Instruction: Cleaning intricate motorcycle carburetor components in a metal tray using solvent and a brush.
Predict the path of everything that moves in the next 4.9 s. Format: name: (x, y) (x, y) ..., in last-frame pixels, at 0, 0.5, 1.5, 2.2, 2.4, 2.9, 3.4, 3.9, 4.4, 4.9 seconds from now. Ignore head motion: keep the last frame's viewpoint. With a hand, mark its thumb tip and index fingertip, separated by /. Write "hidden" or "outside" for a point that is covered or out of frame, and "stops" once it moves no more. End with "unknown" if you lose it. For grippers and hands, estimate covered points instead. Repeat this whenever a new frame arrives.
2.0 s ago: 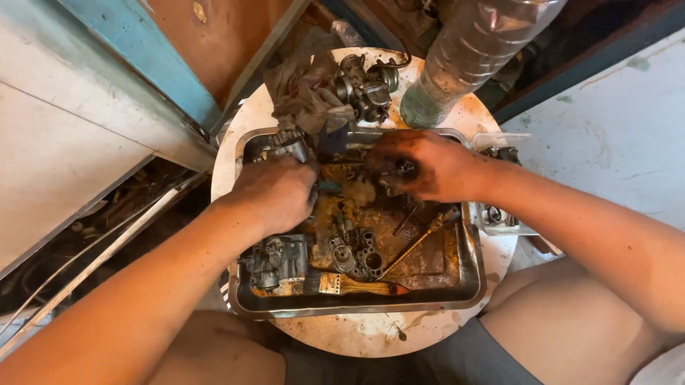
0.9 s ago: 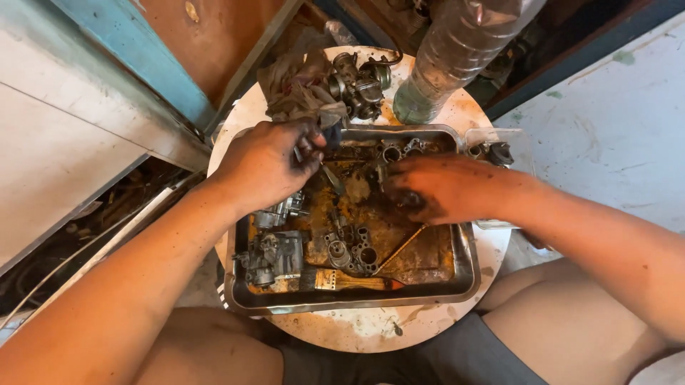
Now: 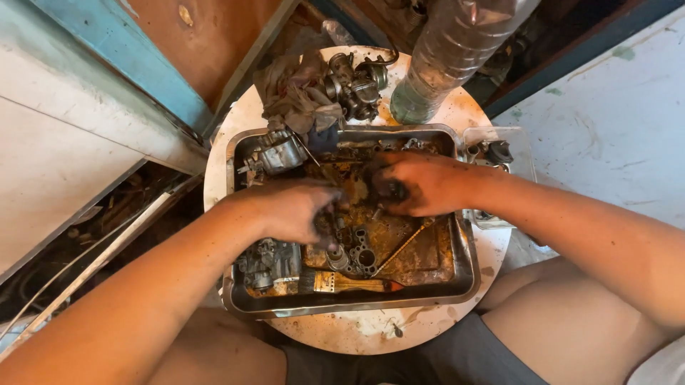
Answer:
small dark cylindrical part: (381, 197) (356, 204) (355, 213) (348, 216) (347, 216) (346, 220) (346, 217) (346, 216) (345, 211) (345, 211)
left hand: (331, 253)/(337, 202) (307, 241)/(348, 219) (316, 240)/(338, 220) (318, 255)/(335, 214) (318, 251)/(337, 214) (319, 255)/(335, 213) (319, 265)/(333, 223) (307, 249)/(343, 217) (318, 254)/(324, 226) (311, 250)/(323, 226)
right hand: (388, 212)/(377, 199) (376, 226)/(348, 207) (377, 236)/(349, 225) (379, 258)/(348, 246) (381, 255)/(352, 247) (388, 253)/(359, 245) (396, 247)/(349, 236) (405, 266)/(352, 255) (373, 265)/(356, 239) (362, 264)/(356, 237)

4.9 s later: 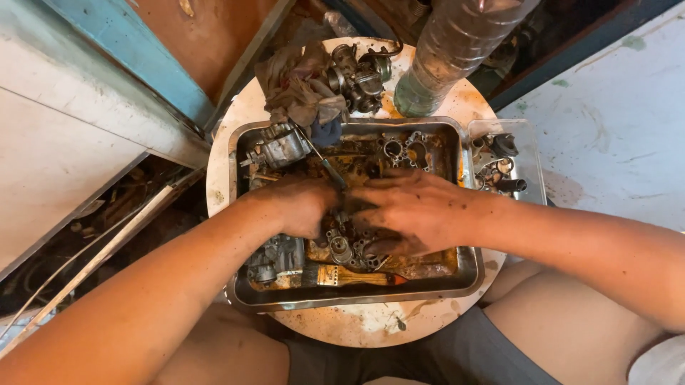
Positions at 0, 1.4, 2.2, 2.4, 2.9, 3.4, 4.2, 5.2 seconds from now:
small dark cylindrical part: (349, 202) (342, 206) (346, 205) (346, 206) (340, 210) (340, 213) stops
left hand: (314, 243)/(326, 219) (315, 240)/(325, 222) (315, 241)/(332, 215) (315, 240)/(327, 216) (316, 249)/(331, 218) (314, 241)/(337, 214) (311, 244)/(347, 211) (319, 247)/(329, 221)
right hand: (367, 255)/(360, 228) (351, 260)/(354, 237) (379, 238)/(367, 234) (388, 247)/(371, 240) (373, 255)/(351, 251) (373, 259)/(348, 257) (375, 276)/(354, 261) (348, 243)/(336, 237)

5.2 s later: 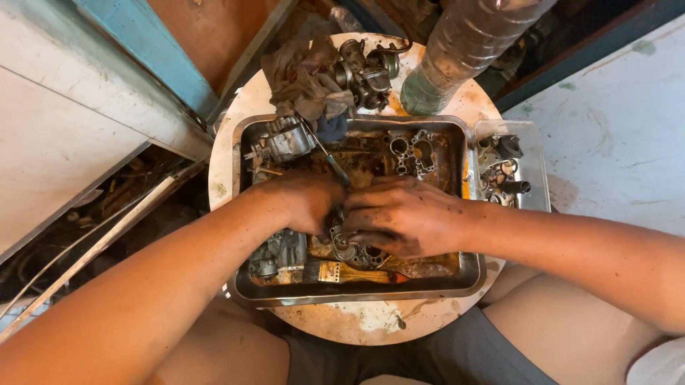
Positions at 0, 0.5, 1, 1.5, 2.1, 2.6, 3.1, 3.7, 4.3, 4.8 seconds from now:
small dark cylindrical part: (342, 210) hidden hidden hidden (355, 199) (354, 202) (360, 199) (399, 191) (375, 204) (371, 206)
left hand: (324, 242)/(334, 216) (328, 251)/(343, 221) (341, 248)/(336, 221) (326, 249)/(329, 223) (321, 234)/(332, 214) (324, 235)/(342, 209) (335, 244)/(353, 208) (372, 247)/(384, 228) (356, 243)/(366, 231) (356, 236)/(365, 229)
right hand: (357, 239)/(344, 231) (344, 260)/(334, 242) (348, 260)/(332, 245) (364, 237)/(344, 230) (390, 219)/(367, 217) (381, 234)/(368, 225) (397, 244)/(379, 228) (433, 206)/(427, 198) (410, 244)/(377, 244) (399, 237)/(386, 235)

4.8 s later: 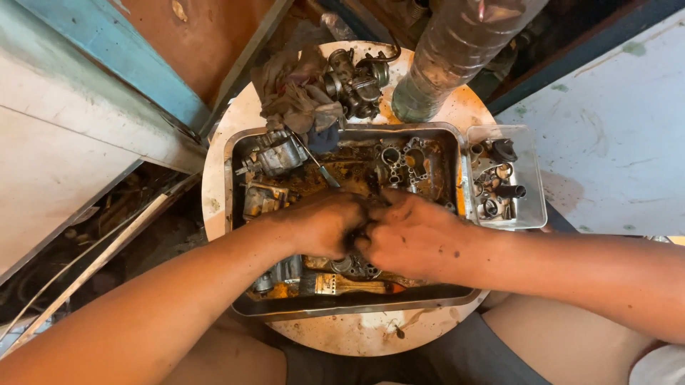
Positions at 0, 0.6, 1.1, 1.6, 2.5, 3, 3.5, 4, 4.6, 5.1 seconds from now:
left hand: (349, 250)/(357, 243) (353, 246)/(377, 236) (349, 259)/(367, 251) (342, 255)/(363, 245) (351, 258)/(365, 253) (348, 257)/(363, 243) (352, 256)/(361, 251) (353, 259)/(360, 254) (345, 261)/(359, 250) (356, 266)/(361, 246)
right hand: (392, 250)/(379, 249) (381, 256)/(363, 251) (383, 244)/(384, 256) (380, 246)/(373, 252) (385, 257)/(383, 269) (379, 246)/(382, 259) (393, 256)/(373, 256) (389, 249)/(385, 261) (381, 248)/(378, 259) (412, 254)/(378, 246)

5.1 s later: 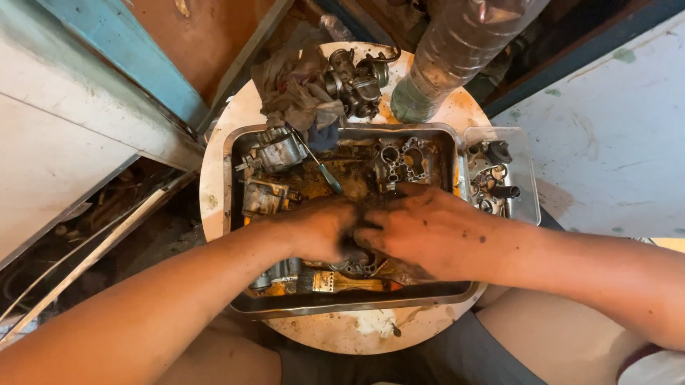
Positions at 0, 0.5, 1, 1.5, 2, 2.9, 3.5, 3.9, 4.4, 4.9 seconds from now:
left hand: (356, 263)/(360, 243) (348, 253)/(369, 234) (344, 250)/(360, 237) (336, 254)/(353, 245) (339, 254)/(364, 235) (342, 248)/(360, 233) (352, 247)/(366, 234) (358, 248)/(364, 232) (356, 246)/(363, 228) (352, 244)/(361, 229)
right hand: (412, 250)/(378, 242) (389, 254)/(369, 250) (397, 256)/(366, 248) (389, 256)/(362, 246) (374, 257)/(367, 261) (388, 235)/(368, 230) (387, 248)/(365, 240) (383, 225)/(386, 229) (390, 239)/(379, 237) (394, 245)/(372, 237)

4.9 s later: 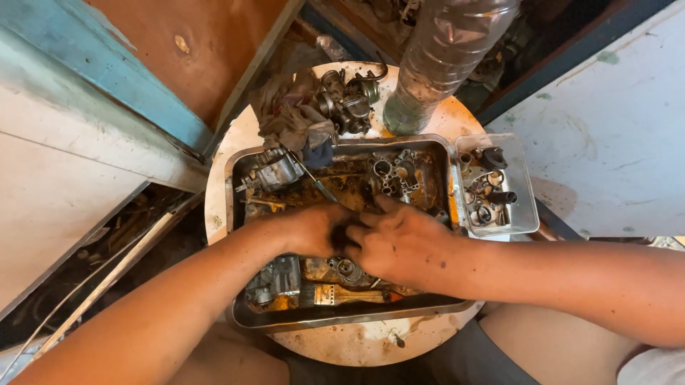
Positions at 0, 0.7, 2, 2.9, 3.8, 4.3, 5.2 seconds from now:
small dark cylindrical part: (347, 229) (347, 230) (348, 231) (347, 231) (345, 230) (345, 231) (417, 199)
left hand: (344, 258)/(354, 242) (345, 251)/(352, 243) (344, 253)/(350, 242) (342, 251)/(351, 237) (340, 257)/(349, 236) (346, 257)/(347, 244) (343, 244)/(354, 221)
right hand: (382, 258)/(362, 251) (380, 264)/(362, 254) (365, 251)/(378, 257) (373, 244)/(381, 247) (375, 255)/(370, 243) (392, 247)/(362, 243) (437, 223)/(432, 218)

